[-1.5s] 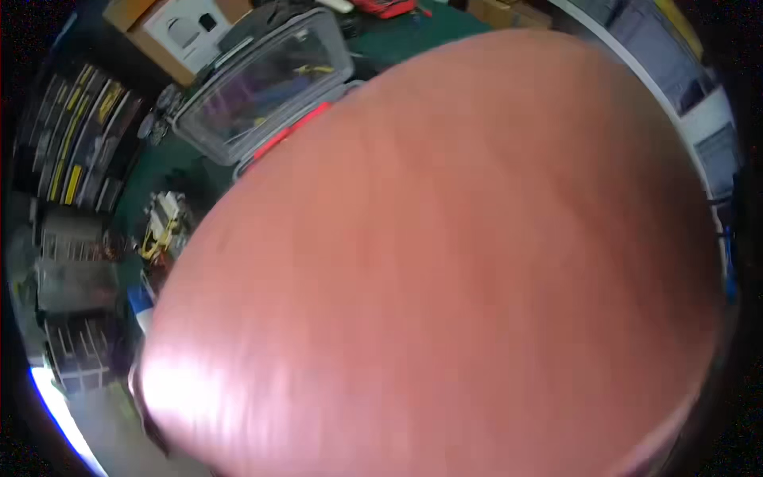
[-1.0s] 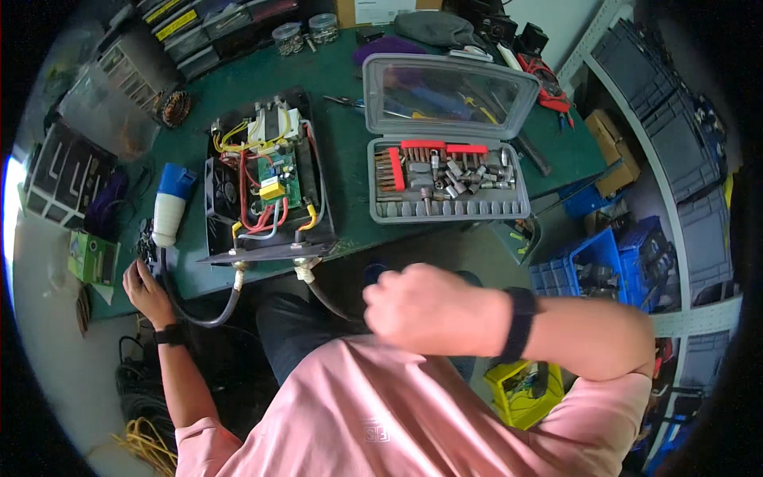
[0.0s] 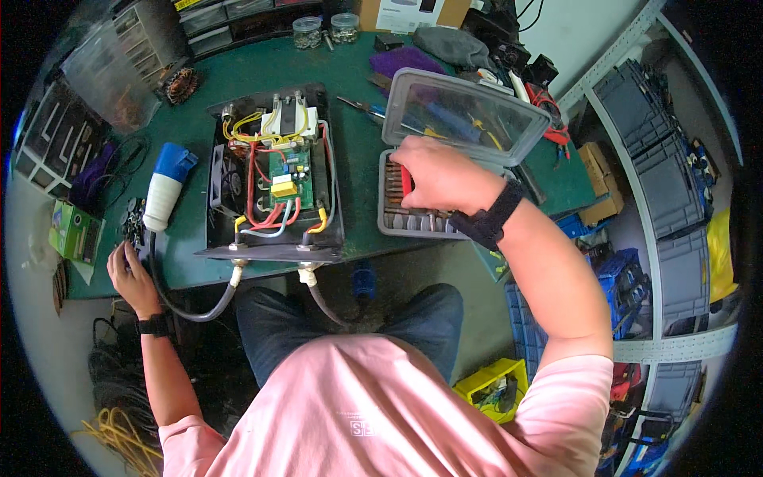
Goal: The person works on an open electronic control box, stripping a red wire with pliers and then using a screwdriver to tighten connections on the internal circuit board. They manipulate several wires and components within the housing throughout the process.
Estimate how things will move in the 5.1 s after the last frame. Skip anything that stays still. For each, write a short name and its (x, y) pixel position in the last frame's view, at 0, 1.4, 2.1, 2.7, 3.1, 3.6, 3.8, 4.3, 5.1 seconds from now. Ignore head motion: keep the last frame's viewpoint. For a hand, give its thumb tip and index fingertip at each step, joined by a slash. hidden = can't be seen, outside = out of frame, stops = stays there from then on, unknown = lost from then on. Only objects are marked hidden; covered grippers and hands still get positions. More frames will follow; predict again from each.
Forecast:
red bit holder strip with bits: (404, 180) (287, 258) (267, 277) (273, 294) (272, 304) (278, 292) (278, 301) (301, 311) (301, 322)
left hand: (127, 246)/(124, 243) (296, 270)/(284, 233) (293, 274)/(292, 260) (299, 287)/(301, 280) (298, 293)/(303, 287) (294, 292)/(302, 280) (274, 280)/(293, 280) (291, 282)/(306, 289) (328, 323)/(326, 315)
right hand: (408, 198)/(404, 171) (297, 266)/(298, 248) (298, 261)/(290, 255) (306, 279)/(305, 278) (304, 288)/(304, 288) (314, 273)/(308, 272) (300, 276)/(304, 283) (307, 280)/(324, 297) (331, 322)/(347, 309)

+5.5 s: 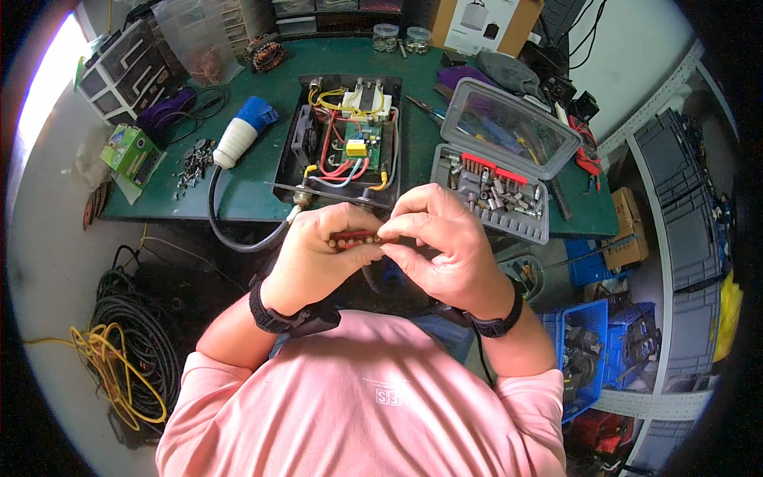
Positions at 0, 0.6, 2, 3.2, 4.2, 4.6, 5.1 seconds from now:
red bit holder strip with bits: (360, 237) (357, 238) (370, 224) (365, 229) (388, 254) (373, 254) (351, 259)
left hand: (381, 252)/(377, 232) (380, 249)/(377, 231) (358, 220)/(369, 214) (355, 224)/(350, 219) (385, 236)/(388, 255) (371, 237)/(376, 253) (348, 255)/(352, 262)
right hand: (389, 250)/(389, 231) (393, 247)/(393, 235) (380, 238)/(389, 214) (358, 236)/(370, 220) (406, 267)/(410, 236) (576, 210)/(579, 201) (587, 165)/(592, 161)

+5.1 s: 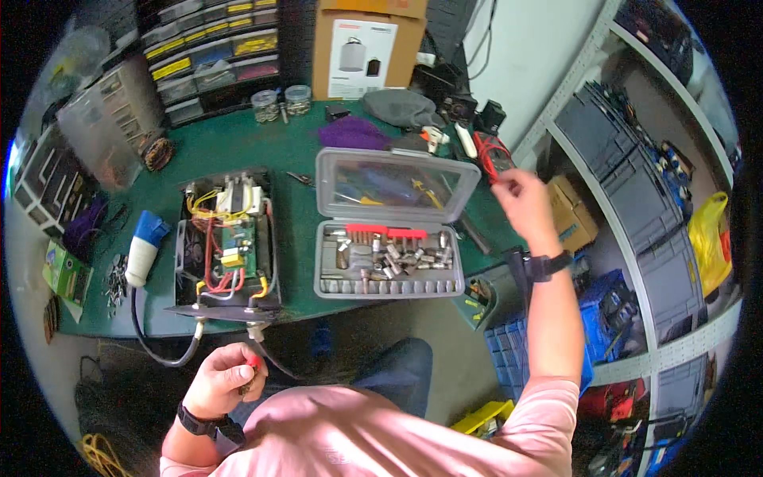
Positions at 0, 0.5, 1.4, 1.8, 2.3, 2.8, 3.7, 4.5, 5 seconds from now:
red bit holder strip with bits: (252, 370) (184, 383) (143, 370) (146, 370) (164, 366) (184, 365) (216, 366) (225, 374) (225, 374)
blue-handled needle-nose pliers: (310, 182) (310, 182) (310, 182) (262, 93) (377, 113) (370, 367) (353, 344) (297, 332) (302, 336)
left hand: (246, 370)/(256, 370) (182, 379)/(189, 380) (136, 362)/(150, 372) (138, 361)/(152, 371) (151, 338)/(167, 356) (168, 335)/(186, 364) (200, 333)/(223, 350) (209, 336)/(235, 362) (203, 317)/(228, 373)
right hand: (492, 189)/(497, 182) (283, 164)/(294, 148) (352, 157)/(364, 150) (307, 86)/(322, 81) (492, 74)/(434, 58) (375, 381)/(345, 343) (341, 370)/(333, 341) (314, 342)/(292, 309) (308, 341)/(298, 320)

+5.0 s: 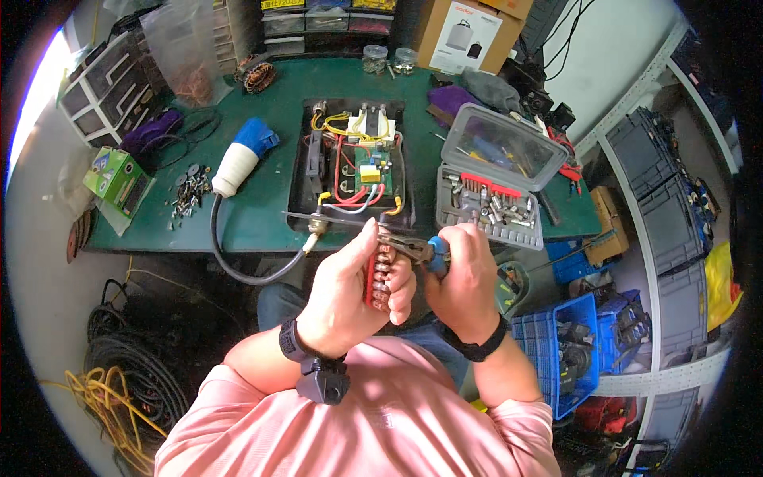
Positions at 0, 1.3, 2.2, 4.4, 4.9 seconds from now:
red bit holder strip with bits: (376, 274) (371, 229) (359, 235) (375, 272) (377, 269)
blue-handled needle-nose pliers: (434, 254) (447, 231) (449, 224) (451, 287) (430, 294)
small screwdriver bit: hidden hidden hidden (406, 270) (396, 254)
left hand: (360, 214)/(387, 270) (391, 239)/(374, 184) (370, 230)/(379, 218) (398, 279)/(402, 280) (398, 267)/(399, 281)
right hand: (436, 261)/(443, 234) (450, 246)/(464, 222) (463, 240)/(464, 215) (452, 296)/(461, 279) (415, 306)/(427, 291)

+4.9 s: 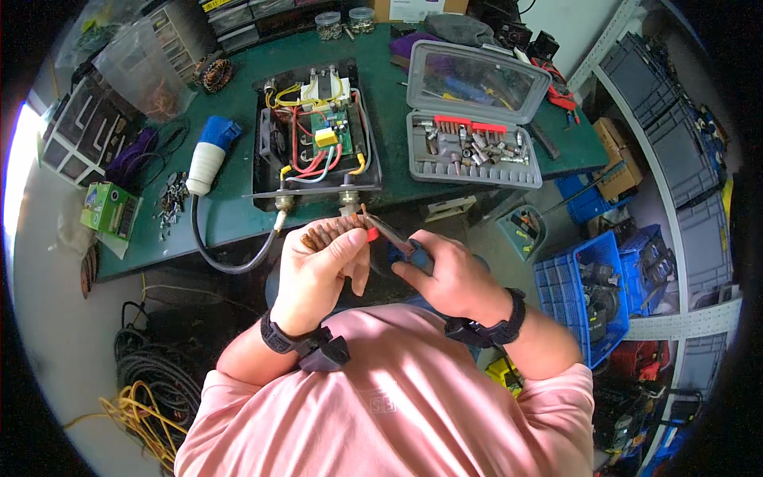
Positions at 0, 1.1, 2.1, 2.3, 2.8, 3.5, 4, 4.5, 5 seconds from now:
red bit holder strip with bits: (339, 235) (339, 236) (343, 242) (348, 242) (339, 226) (344, 232) (342, 222) (325, 247) (331, 257)
blue-handled needle-nose pliers: (415, 253) (422, 250) (427, 241) (426, 240) (424, 214) (476, 145) stops
small screwdriver bit: (364, 216) (368, 215) (371, 228) hidden hidden hidden (374, 203) (362, 140) (359, 145)
left hand: (359, 229)/(367, 245) (362, 231)/(372, 230) (365, 244)/(375, 230) (369, 245)/(377, 231) (351, 217)/(365, 207) (352, 227)/(374, 214) (340, 212)/(368, 197) (330, 242)/(346, 226) (338, 252)/(349, 238)
right hand: (399, 269)/(412, 250) (412, 261)/(429, 247) (433, 250)/(445, 235) (444, 243)/(449, 232) (447, 213)/(450, 204) (474, 154)/(484, 132) (379, 219)/(365, 198) (371, 137)/(370, 133) (364, 139)/(366, 135)

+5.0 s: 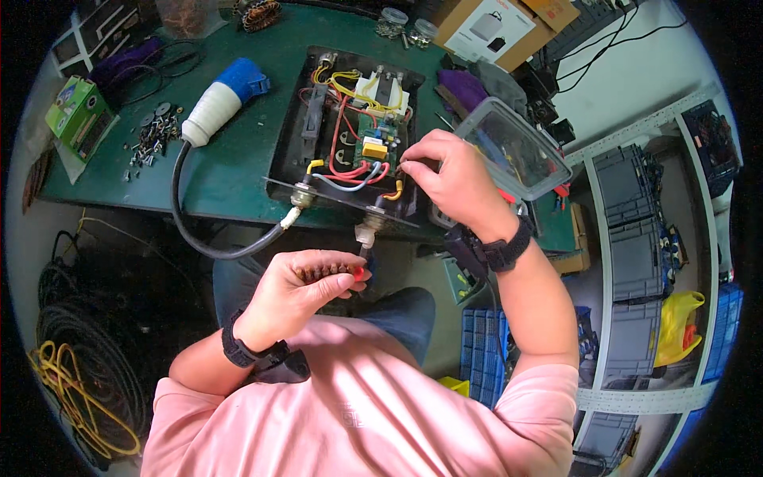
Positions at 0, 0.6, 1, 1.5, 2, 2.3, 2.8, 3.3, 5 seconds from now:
red bit holder strip with bits: (330, 273) (331, 274) (321, 272) (332, 281) (388, 268) (461, 220) (452, 172) (459, 181) (459, 181)
blue-handled needle-nose pliers: (489, 213) (489, 213) (489, 213) (489, 213) (483, 208) (523, 204) (553, 261) (556, 259) (386, 277)
gray socket case with clear lid: (503, 169) (503, 169) (503, 169) (503, 169) (503, 169) (503, 169) (503, 169) (503, 169) (474, 182)
left hand: (350, 276)/(360, 261) (348, 278)/(360, 262) (339, 277)/(350, 265) (353, 286)/(353, 277) (396, 277)/(405, 261) (460, 226)/(461, 214) (447, 166)/(435, 158) (488, 181)/(472, 163) (397, 274)/(396, 265)
right hand: (408, 166)/(408, 161) (401, 171)/(408, 168) (429, 170)/(436, 145) (524, 219)/(532, 206) (483, 222)/(487, 200) (511, 214)/(521, 194) (534, 269)/(549, 250) (534, 266)/(550, 249) (546, 169)/(534, 175)

